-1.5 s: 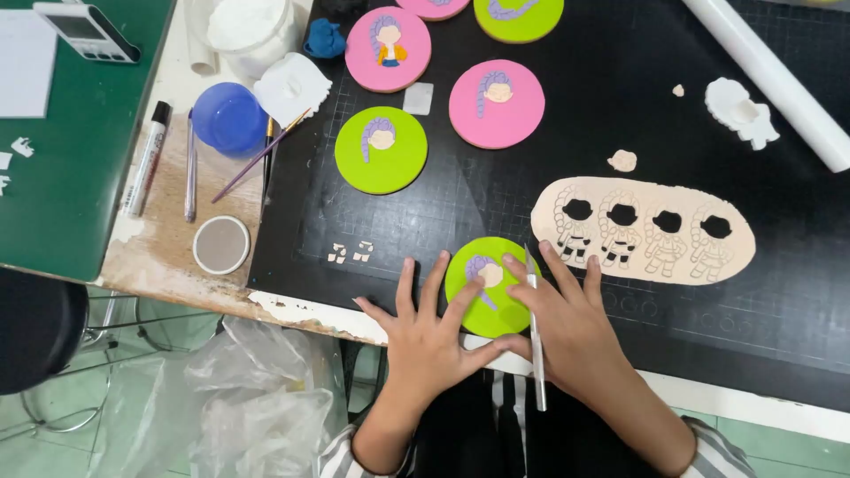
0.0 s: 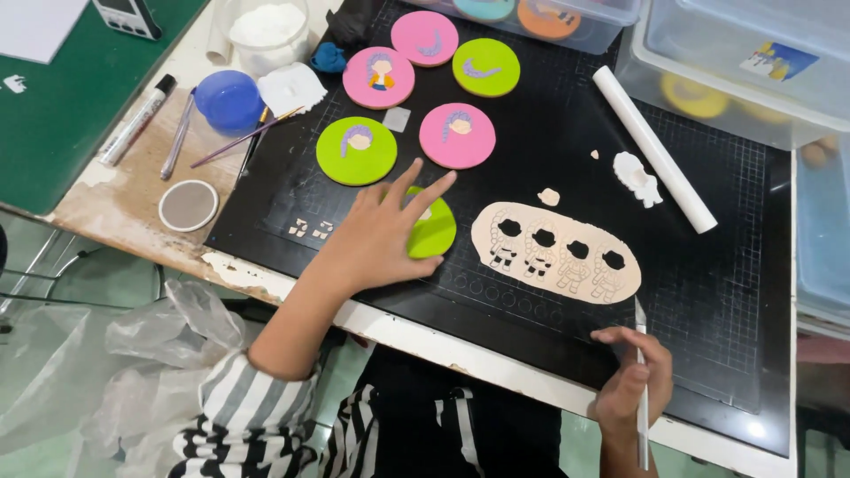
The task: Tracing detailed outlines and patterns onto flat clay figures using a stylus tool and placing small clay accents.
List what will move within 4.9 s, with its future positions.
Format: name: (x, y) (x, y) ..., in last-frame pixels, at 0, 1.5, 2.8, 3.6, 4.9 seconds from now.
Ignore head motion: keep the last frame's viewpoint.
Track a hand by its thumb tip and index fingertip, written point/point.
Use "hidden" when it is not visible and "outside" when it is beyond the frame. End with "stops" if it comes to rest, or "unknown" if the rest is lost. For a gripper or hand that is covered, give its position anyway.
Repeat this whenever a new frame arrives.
green disc with purple-haired clay face: (417, 222) (432, 180) stops
silver craft knife: (641, 385) (655, 333) (666, 276) (667, 284) (662, 272)
left hand: (438, 262)/(453, 176) (575, 331)/(571, 308) (576, 337)/(547, 330) stops
right hand: (641, 366)/(627, 334) (601, 339)/(619, 328) (624, 276)/(639, 272) (624, 280)/(639, 278) (620, 281)/(645, 250)

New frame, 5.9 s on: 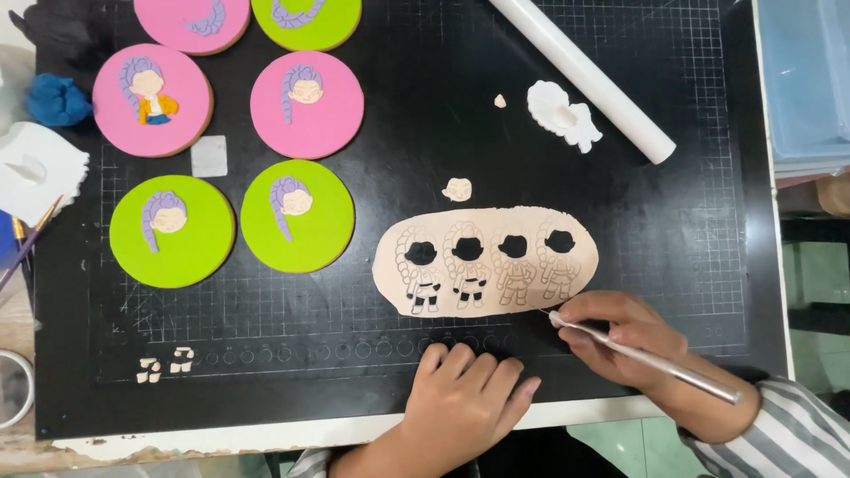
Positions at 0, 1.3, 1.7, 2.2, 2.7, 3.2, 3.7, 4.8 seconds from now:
silver craft knife: (640, 356) (626, 353) (635, 333) (600, 234) (589, 268) (581, 269) (579, 260) (624, 268)
left hand: (536, 378)/(507, 374) (539, 381)/(506, 379) (539, 381)/(508, 378) (539, 380)/(502, 394) (538, 380)/(504, 388) (539, 381)/(504, 387) (538, 382)/(506, 383) (542, 385)/(525, 359)
right hand: (569, 331)/(614, 335) (564, 329)/(603, 339) (573, 319)/(603, 315) (562, 267)/(602, 192) (555, 291)/(558, 239) (550, 290)/(571, 223) (548, 281)/(580, 222) (577, 278)/(602, 260)

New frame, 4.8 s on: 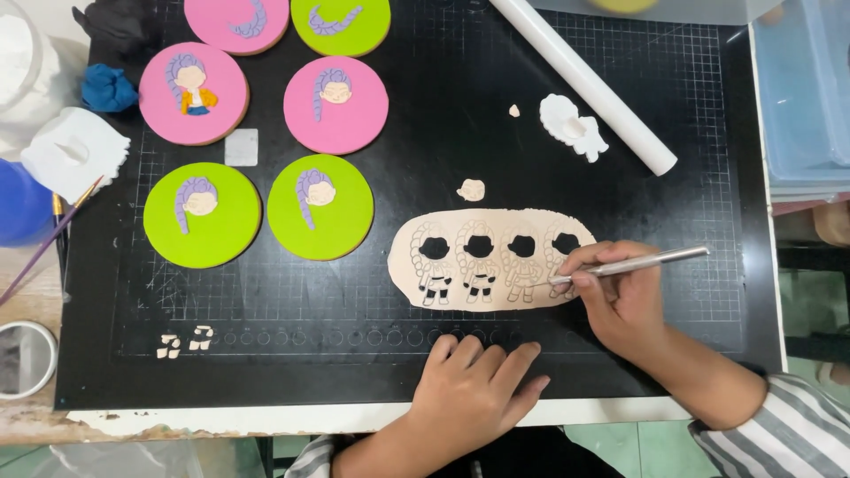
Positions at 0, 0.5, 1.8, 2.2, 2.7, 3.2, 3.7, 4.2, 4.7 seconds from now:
silver craft knife: (624, 266) (628, 268) (633, 226) (629, 219) (630, 216) (632, 218) (630, 217) (629, 217) (658, 235)
tiny peach clay cutout: (527, 293) hidden hidden hidden (163, 311) (158, 311) (164, 322) (167, 324) (175, 325)
left hand: (544, 375)/(529, 349) (529, 350)/(521, 320) (280, 366)/(271, 352) (159, 324)/(161, 323) (151, 322)/(157, 309) (152, 319)/(150, 314) (158, 327)/(160, 321) (161, 327)/(162, 321) (232, 371)/(225, 345)
right hand: (580, 275)/(603, 257) (587, 277)/(608, 260) (659, 210)/(631, 224) (652, 208)/(630, 210) (646, 206)/(631, 208) (650, 203)/(630, 206) (646, 202)/(628, 209) (644, 201)/(629, 206) (633, 240)/(643, 232)

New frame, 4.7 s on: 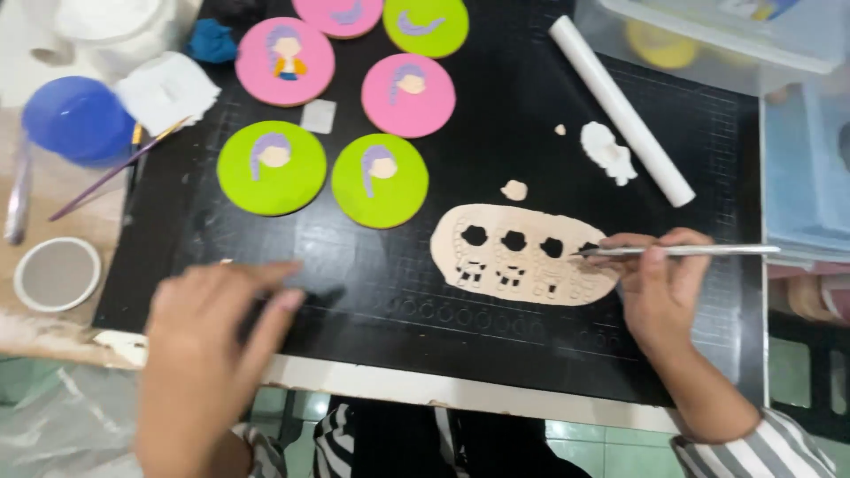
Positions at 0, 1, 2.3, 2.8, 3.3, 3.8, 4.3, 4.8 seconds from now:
silver craft knife: (675, 250) (638, 278) (639, 289) (636, 290) (639, 294) (644, 340) (620, 361) (616, 359)
left hand: (297, 300)/(293, 276) (534, 329)/(538, 297) stops
right hand: (652, 251)/(661, 246) (588, 287)/(600, 269) (576, 285)/(597, 304) (573, 284)/(598, 303) (579, 282)/(605, 306) (585, 321)/(599, 333) (566, 334)/(590, 333) (562, 333)/(586, 320)

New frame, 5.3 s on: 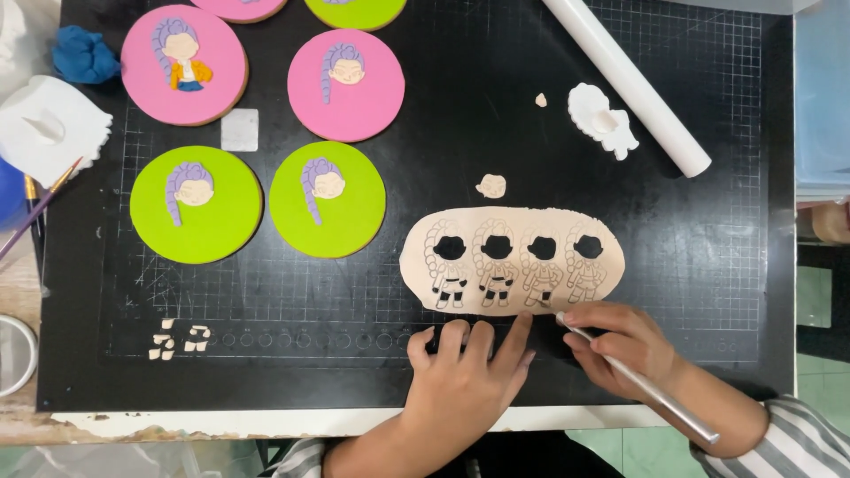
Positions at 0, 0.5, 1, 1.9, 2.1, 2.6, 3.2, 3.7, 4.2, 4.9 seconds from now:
silver craft knife: (631, 376) (621, 235) (605, 248) (602, 240) (607, 242) (661, 282) (645, 281) (656, 282) (661, 278) (621, 268)
left hand: (527, 348)/(523, 317) (523, 353)/(520, 319) (521, 354)/(519, 322) (522, 352)/(521, 320) (522, 351)/(521, 321) (527, 348)/(525, 317) (534, 344)/(526, 309) (531, 310)/(535, 294) (468, 321)/(464, 312) (141, 326)/(147, 315)
right hand: (573, 341)/(595, 346) (567, 272)/(603, 194) (564, 277)/(603, 198) (564, 264)/(602, 189) (566, 262)/(603, 193) (605, 282)/(645, 273) (588, 281)/(627, 273) (597, 280)/(632, 265) (630, 274)/(674, 261) (610, 248)/(605, 256)

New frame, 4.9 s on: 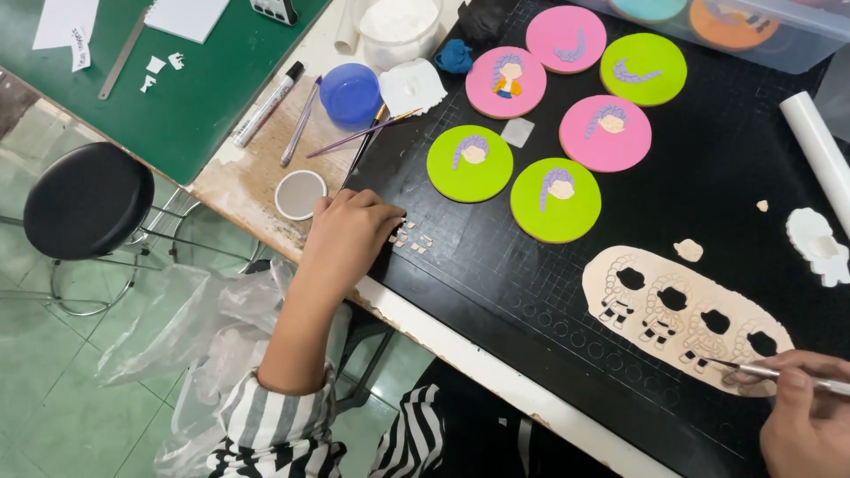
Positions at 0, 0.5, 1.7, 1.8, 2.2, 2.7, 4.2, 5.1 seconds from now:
silver craft knife: (789, 378) (785, 378) (789, 380) (789, 380) (787, 380) (785, 379) outside (821, 385)
left hand: (400, 220)/(399, 218) (395, 215)/(405, 205) (398, 219)/(402, 219) (399, 220)/(403, 215) (393, 222)/(400, 214) (398, 220)/(403, 215) (469, 250)/(472, 245) (674, 374)/(680, 361)
right hand: (785, 353)/(773, 362) (791, 357)/(774, 363) (788, 358)/(778, 361) (789, 357)/(771, 366) (781, 358)/(784, 357) (782, 357)/(780, 360) (839, 377)/outside (743, 360)/(778, 361)

